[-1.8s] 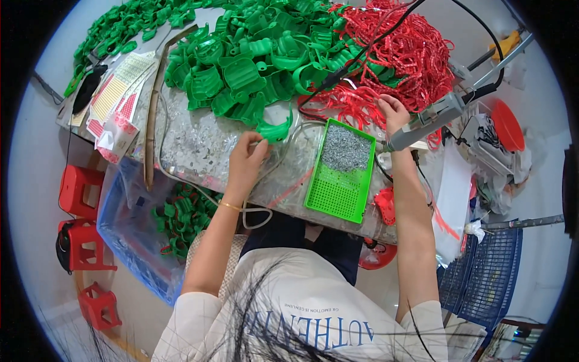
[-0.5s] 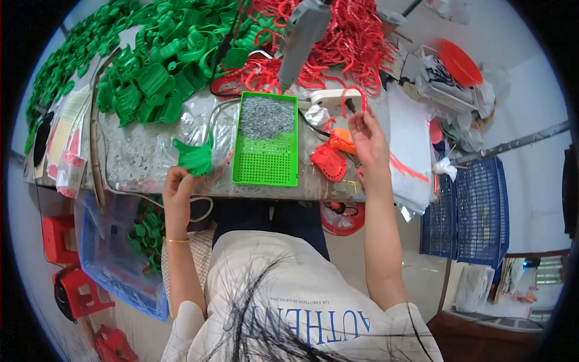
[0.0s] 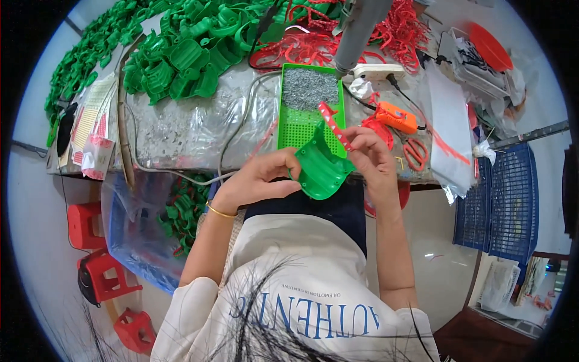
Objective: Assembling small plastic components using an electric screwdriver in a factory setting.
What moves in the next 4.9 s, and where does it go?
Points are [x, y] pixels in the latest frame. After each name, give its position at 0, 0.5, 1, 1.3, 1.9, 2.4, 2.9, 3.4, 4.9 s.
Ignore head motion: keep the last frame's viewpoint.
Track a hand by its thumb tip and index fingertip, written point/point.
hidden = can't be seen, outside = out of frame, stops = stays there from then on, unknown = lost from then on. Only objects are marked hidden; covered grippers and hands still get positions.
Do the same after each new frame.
green plastic jaw shell: [320, 168] [296, 144] [292, 152] [300, 150] [314, 157] [305, 162] [285, 152] [288, 146] [291, 171]
red U-shaped teeth strip: [332, 123] [307, 122] [283, 120] [288, 129] [308, 132] [310, 133] [303, 131] [300, 130] [288, 146]
left hand: [295, 189]/[293, 179] [300, 172]/[284, 131] [272, 146]/[285, 138] [275, 142]/[292, 137] [299, 152]/[305, 142] [276, 152]/[304, 137] [262, 154]/[281, 128] [279, 156]/[280, 123] [267, 165]/[295, 144]
right hand: [352, 154]/[353, 148] [317, 156]/[318, 150] [304, 164]/[306, 159] [306, 172]/[305, 166] [339, 142]/[340, 133] [336, 147]/[337, 142] [321, 142]/[319, 139] [316, 142]/[315, 138] [313, 162]/[317, 144]

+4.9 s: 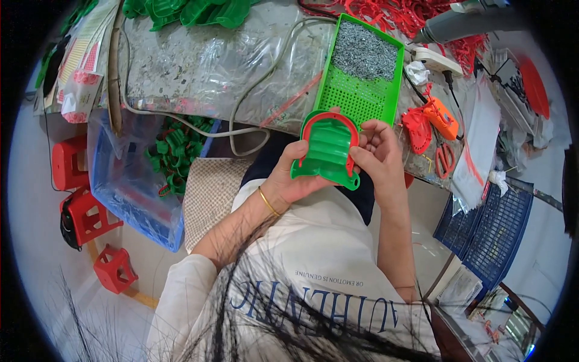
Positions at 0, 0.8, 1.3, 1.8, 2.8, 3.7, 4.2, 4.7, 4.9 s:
green plastic jaw shell: [327, 150] [359, 172] [346, 170] [344, 172] [342, 171] [342, 171] [343, 175] [342, 176] [341, 172]
red U-shaped teeth strip: [330, 119] [368, 145] [354, 146] [353, 147] [349, 146] [349, 144] [349, 148] [351, 150] [350, 146]
grey electric screwdriver: [470, 22] [502, 57] [474, 97] [443, 89] [448, 92] [457, 140] [450, 146] [483, 128] [459, 101]
left hand: [304, 141]/[336, 114] [344, 160]/[370, 164] [333, 157]/[363, 160] [330, 159]/[361, 162] [327, 157]/[359, 158] [329, 157]/[359, 156] [327, 162]/[361, 164] [330, 161]/[358, 159] [327, 158]/[359, 163]
right hand: [355, 147]/[363, 125] [505, 86]/[454, 10] [441, 74]/[446, 69] [414, 72]/[418, 70] [419, 72]/[425, 71] [422, 114]/[420, 105] [412, 120]/[411, 113] [454, 100]/[456, 90] [432, 78]/[436, 76]

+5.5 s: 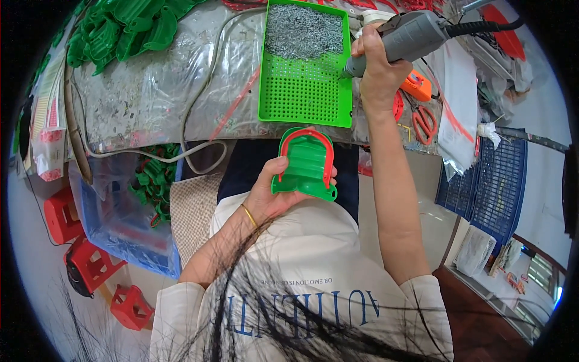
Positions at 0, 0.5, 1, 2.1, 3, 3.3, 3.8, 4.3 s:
red U-shaped teeth strip: [308, 134] [306, 132] [301, 133] [307, 141] [300, 135] [298, 131] [296, 134] [290, 136]
grey electric screwdriver: [402, 43] [431, 61] [421, 172] [447, 73] [388, 40] [411, 46] [367, 141] [353, 154]
left hand: [284, 154]/[324, 150] [283, 153]/[322, 148] [280, 156]/[317, 145] [283, 164]/[314, 141] [273, 146]/[309, 136] [272, 141]/[318, 144] [273, 142]/[312, 139] [274, 142]/[312, 138]
right hand: [364, 31]/[365, 32] [398, 33]/[400, 33] [378, 141]/[373, 125] [393, 55]/[397, 46] [351, 29]/[355, 28] [374, 25]/[377, 22] [301, 124]/[300, 100] [295, 137]/[293, 116]

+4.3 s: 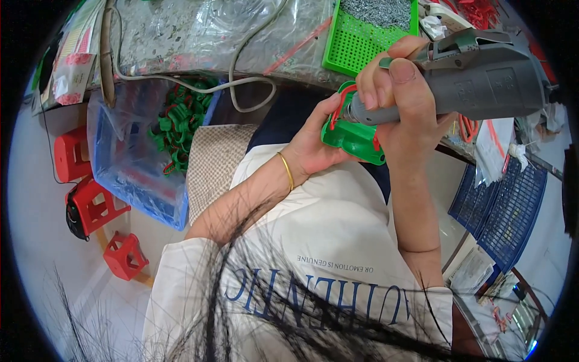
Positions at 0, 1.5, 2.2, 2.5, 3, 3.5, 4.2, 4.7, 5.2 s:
green plastic jaw shell: [354, 132] [214, 129] hidden hidden hidden hidden hidden hidden hidden
red U-shaped teeth strip: [350, 91] [211, 101] hidden hidden hidden hidden hidden hidden hidden
green plastic jaw shell: outside outside outside outside [378, 106] [358, 75] [308, 76] [312, 73] [298, 84]
left hand: [335, 90]/[369, 100] [178, 123]/[225, 94] [227, 12]/outside outside [339, 141]/[350, 126] [318, 57]/[354, 64] [269, 55]/[317, 52] [275, 52]/[324, 52] [260, 63]/[316, 68]

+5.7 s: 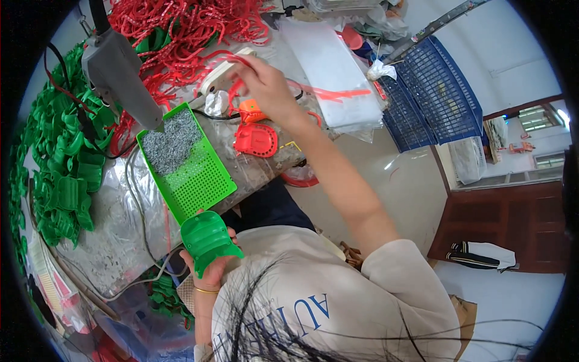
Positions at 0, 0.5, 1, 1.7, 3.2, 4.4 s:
green plastic jaw shell: [209, 241] [235, 228] [233, 226] [226, 230] [217, 237] [214, 241]
red U-shaped teeth strip: [232, 62] [218, 215] [219, 212] [224, 198] [216, 205] [212, 210]
left hand: [177, 248]/[204, 215] [197, 226]/[227, 208] [208, 227]/[224, 206] [205, 232]/[223, 206] [232, 239]/[206, 205] [212, 246]/[210, 207]
right hand: [237, 68]/[230, 64] [231, 208]/[226, 198] [242, 212]/[242, 199] [248, 199]/[243, 189] [241, 207]/[243, 203] [241, 214]/[241, 206]

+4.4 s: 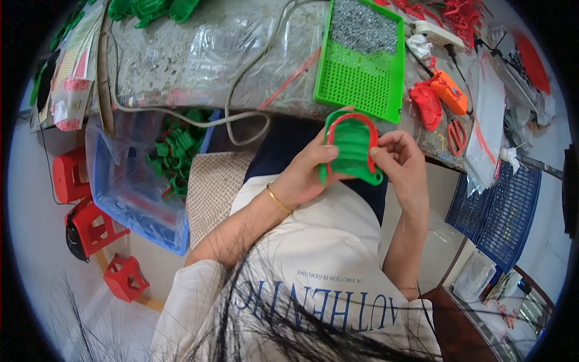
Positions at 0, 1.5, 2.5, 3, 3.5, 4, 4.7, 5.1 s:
grey electric screwdriver: hidden [452, 57] [441, 56] [471, 91] [464, 94] [476, 117] [443, 50] [436, 48]
left hand: [337, 151]/[350, 114] [332, 139]/[371, 143] [326, 135]/[365, 140] [328, 132]/[367, 137] [331, 136]/[367, 139] [333, 134]/[371, 139] [326, 131]/[364, 140] unknown
right hand: [373, 150]/[379, 143] [421, 40]/[423, 35] [413, 38]/[416, 36] [428, 68]/[423, 54] [417, 72]/[413, 57] [427, 85]/[424, 70] [408, 34]/[410, 31] [402, 34]/[405, 33]

